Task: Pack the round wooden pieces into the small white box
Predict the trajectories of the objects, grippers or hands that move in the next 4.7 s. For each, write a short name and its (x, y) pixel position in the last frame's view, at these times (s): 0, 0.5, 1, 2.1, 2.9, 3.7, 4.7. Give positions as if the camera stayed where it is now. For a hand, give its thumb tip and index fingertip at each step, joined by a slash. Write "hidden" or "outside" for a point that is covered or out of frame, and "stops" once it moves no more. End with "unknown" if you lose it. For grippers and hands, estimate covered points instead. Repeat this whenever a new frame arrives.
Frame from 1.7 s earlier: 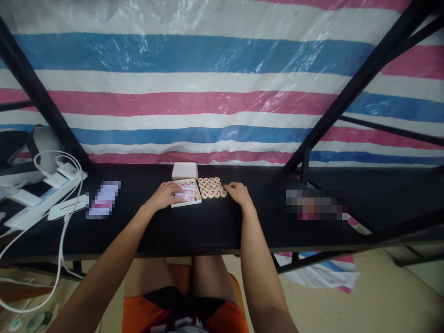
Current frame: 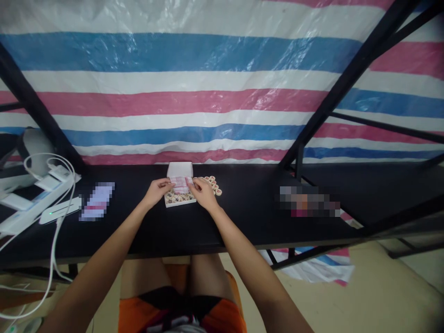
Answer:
folded white sheet with red print: (180, 185) (181, 183) (174, 172) (178, 173) stops
left hand: (176, 185)/(173, 187) (174, 184)/(174, 183) (168, 174)/(169, 173) (169, 178)/(170, 177) (171, 183)/(171, 182) (166, 181)/(164, 178) (174, 189)/(172, 188)
right hand: (189, 184)/(190, 190) (196, 188)/(184, 184) (188, 192)/(184, 193) (181, 203)/(181, 204) (185, 196)/(184, 199) (188, 192)/(186, 195) (227, 187)/(224, 186)

